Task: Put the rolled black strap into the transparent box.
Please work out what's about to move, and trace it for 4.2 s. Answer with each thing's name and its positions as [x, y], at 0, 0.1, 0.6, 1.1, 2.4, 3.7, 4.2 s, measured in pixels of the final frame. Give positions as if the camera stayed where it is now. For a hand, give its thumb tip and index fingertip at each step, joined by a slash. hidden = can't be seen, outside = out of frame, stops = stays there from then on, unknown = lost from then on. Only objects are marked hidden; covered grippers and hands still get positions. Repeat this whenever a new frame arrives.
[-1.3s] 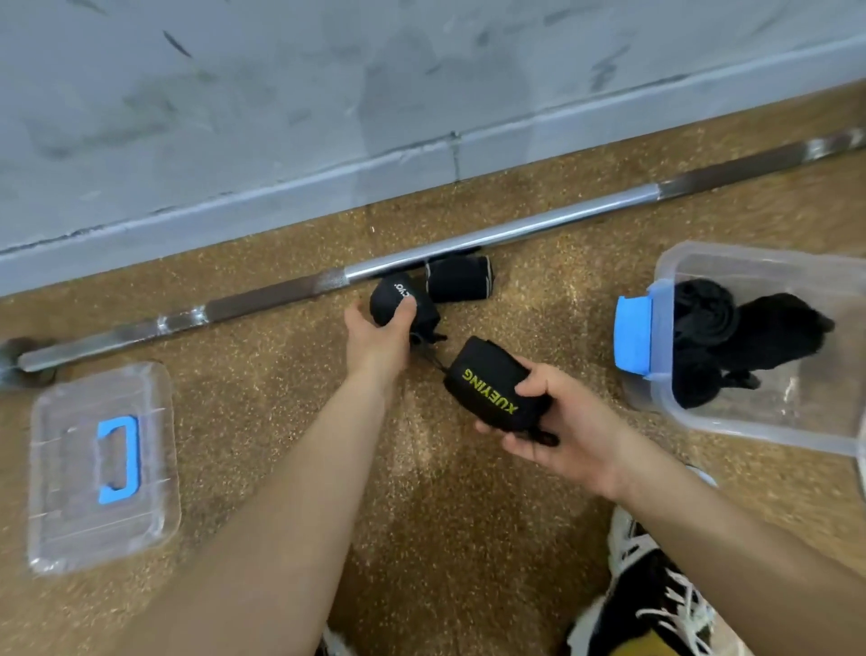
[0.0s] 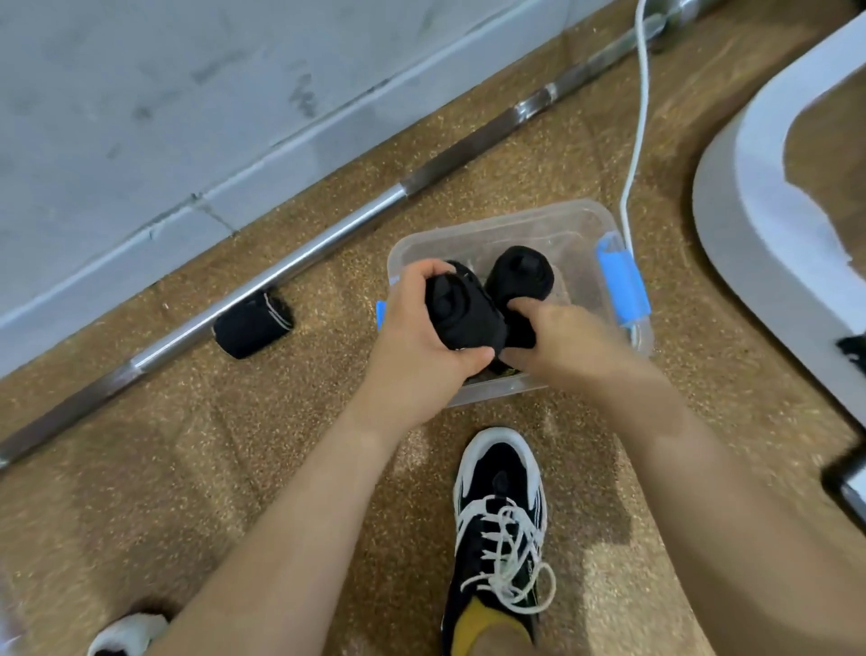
rolled black strap with white lettering: [464, 311] [485, 298] [604, 238] [561, 280] [562, 270] stops
rolled black strap with pale edging: [253, 325] [253, 325] [253, 325] [253, 325] [285, 353] [572, 331] [572, 331]
transparent box with blue latches: [514, 300] [514, 300] [514, 300] [514, 300] [514, 300] [508, 305] [389, 319]
plain rolled black strap: [521, 276] [521, 276] [531, 271] [504, 286] stops
left hand: [494, 347]/[457, 276] [520, 330]/[475, 258] [548, 271]/[566, 221] [527, 302]/[520, 264] [295, 375]/[255, 347] [415, 339]/[412, 288] [292, 378]/[265, 321]
right hand: [505, 349]/[507, 307] [512, 346]/[509, 267] [575, 276]/[616, 197] [590, 282]/[578, 267] [274, 366]/[300, 300] [628, 307]/[633, 252] [481, 296]/[492, 267]

